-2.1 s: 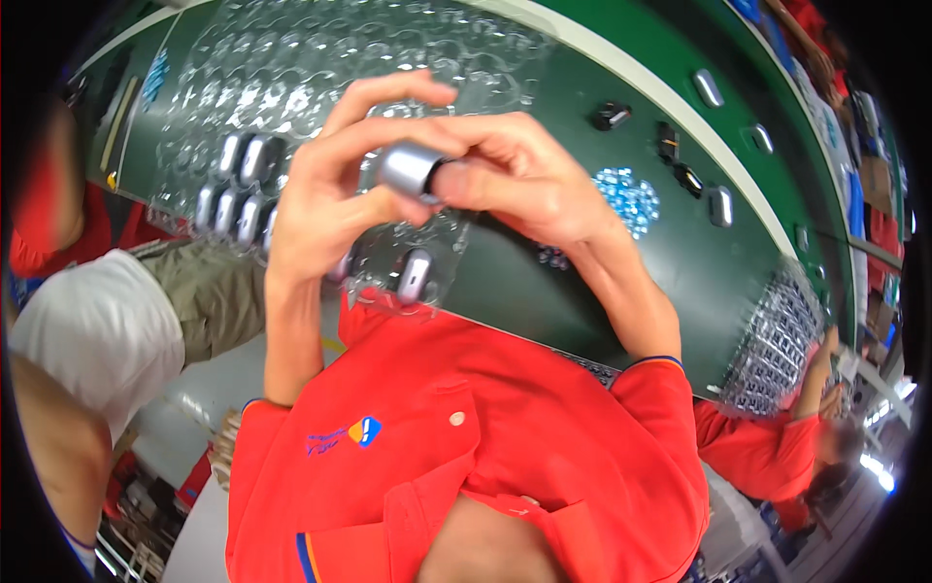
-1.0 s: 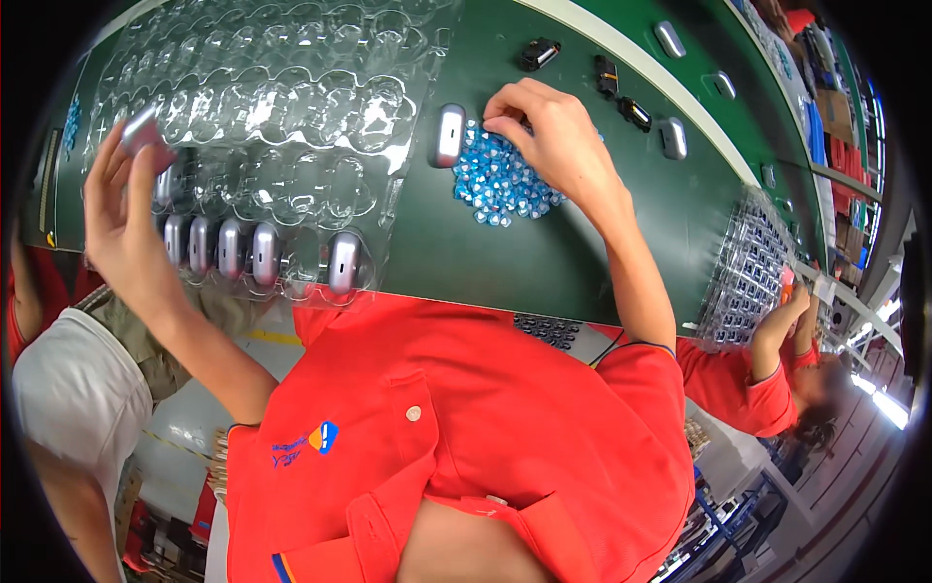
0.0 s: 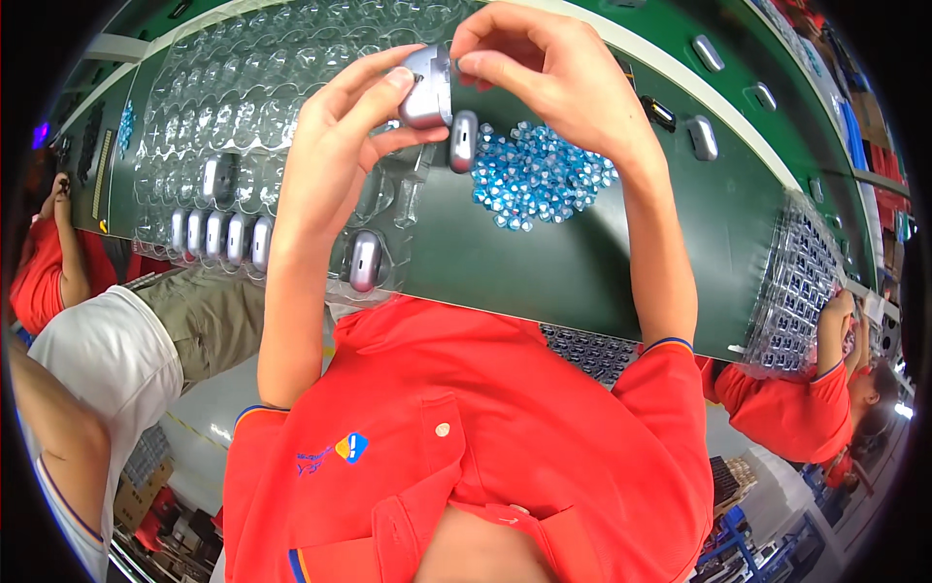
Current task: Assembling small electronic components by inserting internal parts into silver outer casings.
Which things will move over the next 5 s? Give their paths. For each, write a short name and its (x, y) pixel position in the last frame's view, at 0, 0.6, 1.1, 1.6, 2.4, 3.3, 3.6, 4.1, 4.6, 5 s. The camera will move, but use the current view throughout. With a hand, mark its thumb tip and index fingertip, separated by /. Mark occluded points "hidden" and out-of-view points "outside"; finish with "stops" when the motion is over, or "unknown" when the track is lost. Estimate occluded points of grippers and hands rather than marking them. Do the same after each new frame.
silver casing: (425, 87) (447, 76) (401, 63) (299, 66) (304, 75) (323, 74) (323, 73) (320, 105) hidden hidden
black plastic insert: hidden hidden outside outside (348, 64) (363, 62) (375, 67) (364, 102) hidden hidden
left hand: (401, 70)/(425, 52) (441, 63)/(452, 53) (418, 116)/(428, 51) (355, 110)/(344, 56) (334, 96)/(327, 70) (344, 95)/(342, 70) (360, 98)/(353, 67) (370, 131)/(366, 72) (249, 154)/(243, 123) (215, 166)/(199, 145)
right hand: (469, 65)/(463, 54) (467, 58)/(456, 43) (466, 45)/(451, 33) outside (375, 93)/(378, 40) (383, 93)/(388, 38) (394, 101)/(394, 45) (366, 105)/(334, 116) outside (543, 48)/(539, 34)

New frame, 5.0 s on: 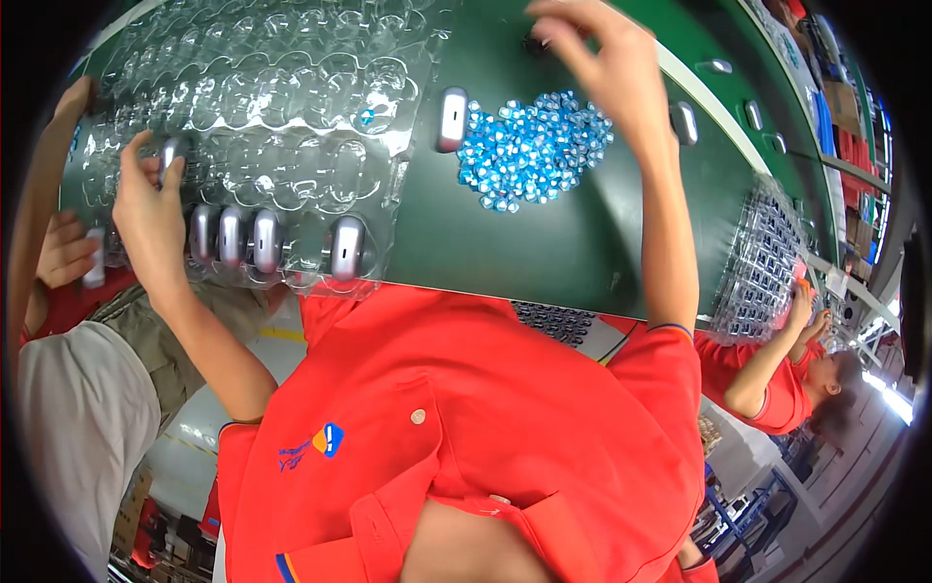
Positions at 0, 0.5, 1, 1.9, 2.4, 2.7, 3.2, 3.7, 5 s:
silver casing: (172, 154) (168, 114) (410, 52) (458, 85) (427, 59) (372, 29) (392, 37) (417, 92) hidden
black plastic insert: (561, 40) (561, 40) (561, 40) (561, 40) (554, 35) (475, 19) (438, 35) (450, 99) hidden
left hand: (166, 157)/(147, 135) (177, 135)/(153, 108) (398, 76)/(393, 23) (441, 80)/(442, 47) (411, 104)/(418, 44) (390, 60)/(376, 9) (403, 71)/(383, 22) (411, 106)/(417, 36) (268, 239)/(242, 196)
right hand: (550, 28)/(546, 13) (498, 97)/(495, 79) (448, 65)/(445, 50) (466, 55)/(451, 38) (556, 39)/(553, 18) (480, 34)/outside (439, 69)/(445, 22) (463, 88)/(366, 84) (375, 100)/(388, 102)

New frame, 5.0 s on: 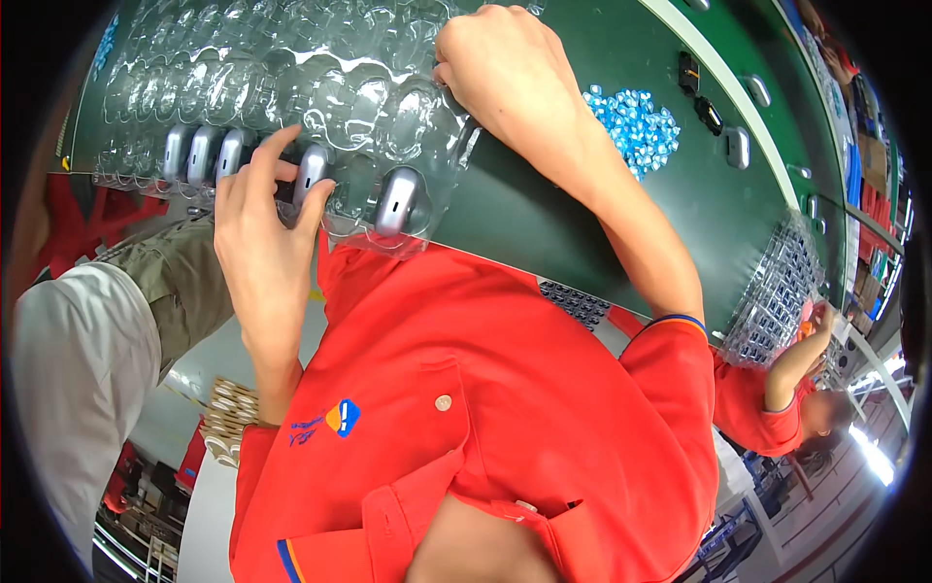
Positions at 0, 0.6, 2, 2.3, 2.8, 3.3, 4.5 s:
silver casing: (310, 173) (302, 59) (493, 30) outside outside outside hidden
small blue button: hidden (467, 10) hidden hidden outside hidden hidden
left hand: (316, 184)/(294, 132) (283, 76)/(267, 20) (450, 20)/(513, 3) outside (375, 5)/outside outside (237, 146)/(226, 83)
right hand: (462, 57)/(472, 62) (482, 13)/outside outside outside outside (456, 1)/outside outside

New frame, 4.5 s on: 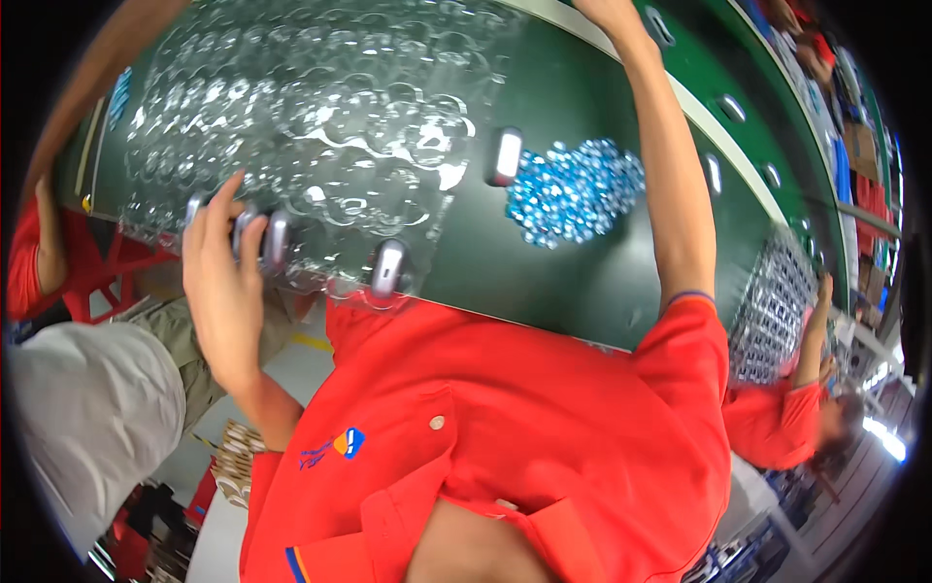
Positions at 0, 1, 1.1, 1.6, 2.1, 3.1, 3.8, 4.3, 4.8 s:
silver casing: (245, 233) (317, 140) (354, 124) (421, 100) (466, 129) (374, 61) (347, 89) (332, 89) (307, 84)
black plastic insert: hidden hidden hidden hidden hidden hidden (409, 88) (388, 82) (365, 78)
small blue button: hidden (570, 111) (540, 81) (441, 94) (428, 94) (397, 94) hidden hidden hidden
left hand: (251, 222)/(237, 167) (297, 150)/(294, 102) (340, 130)/(346, 80) (395, 118)/(406, 71) (415, 129)/(460, 109) (358, 113)/(367, 62) (356, 118)/(346, 65) (342, 112)/(336, 61) (327, 106)/(320, 59)
right hand: outside (561, 118)/(556, 107) (554, 81)/(547, 70) (448, 104)/(442, 85) (454, 98)/(444, 84) outside (422, 114)/(416, 58) (400, 116)/(403, 64) (378, 109)/(381, 65)

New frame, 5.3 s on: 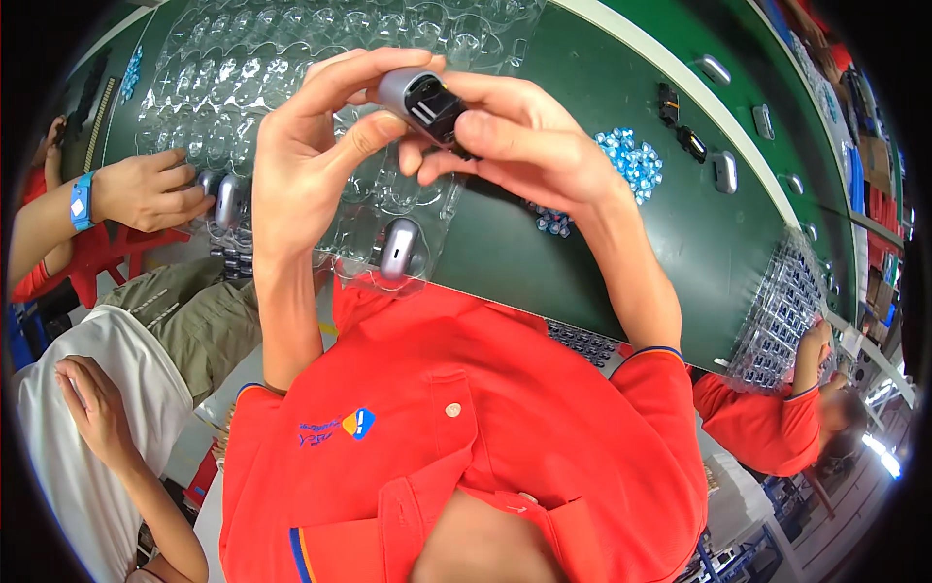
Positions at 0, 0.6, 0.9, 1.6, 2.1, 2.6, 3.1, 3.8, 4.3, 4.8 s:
silver casing: (409, 96) (420, 81) (480, 65) (635, 51) (729, 65) stops
silver casing: (398, 248) (398, 248) (414, 251) (402, 248) (436, 142) (504, 125) (501, 88) (419, 82) (425, 91) (437, 99)
black plastic insert: (437, 111) (421, 81) hidden hidden hidden hidden hidden hidden hidden hidden
black plastic insert: hidden hidden hidden hidden hidden hidden outside (494, 51) (487, 91) (493, 109)
small blue button: hidden hidden hidden hidden (517, 125) hidden hidden (453, 95) hidden hidden
left hand: (392, 111)/(397, 54) (410, 118)/(399, 56) (422, 260)/(418, 204) (405, 268)/(394, 208) (434, 174)/(425, 108) (483, 152)/(526, 110) (486, 119)/(519, 64) (405, 116)/(390, 53) (425, 123)/(406, 52) (432, 134)/(417, 54)
right hand: (457, 115)/(403, 105) (436, 89)/(400, 98) outside (596, 152)/(593, 140) (534, 127)/(521, 105) (518, 106)/(512, 91) (548, 35)/(531, 30) (507, 70)/(506, 19) (491, 120)/(494, 55) (494, 116)/(473, 58)

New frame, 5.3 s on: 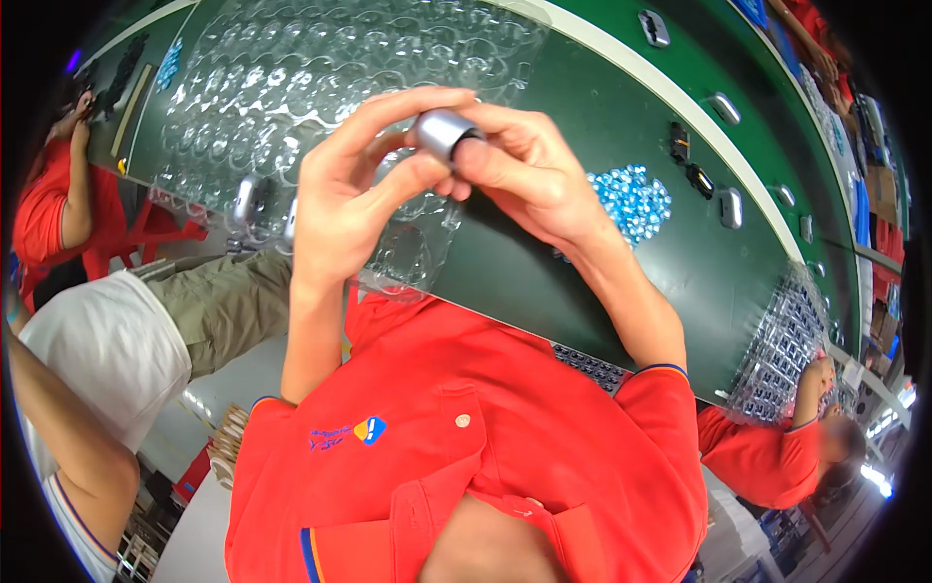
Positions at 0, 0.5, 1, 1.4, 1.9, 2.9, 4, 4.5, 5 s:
silver casing: (446, 136) hidden hidden hidden hidden (715, 75) stops
silver casing: (291, 222) (302, 213) (280, 208) (435, 119) (496, 135) (500, 145) (489, 107) (487, 107) (484, 183)
black plastic insert: (679, 143) (679, 143) (679, 143) (679, 143) (679, 143) (679, 143) (593, 96) (521, 110) (510, 198)
small blue button: hidden hidden hidden (524, 104) (513, 101) hidden (516, 123) hidden hidden
left hand: (436, 163)/(444, 94) (301, 226)/(281, 190) (275, 225)/(251, 184) (425, 137)/(421, 81) (481, 131)/(490, 91) (510, 179)/(533, 122) (497, 141)/(493, 88) (498, 140)/(486, 92) (486, 212)/(500, 152)
right hand: (456, 145)/(407, 135) outside (594, 170)/(595, 156) (543, 109)/(532, 98) (529, 101)/(526, 88) (554, 124)/(544, 104) (596, 117)/(601, 84) (521, 143)/(525, 92) (532, 221)/(456, 185)

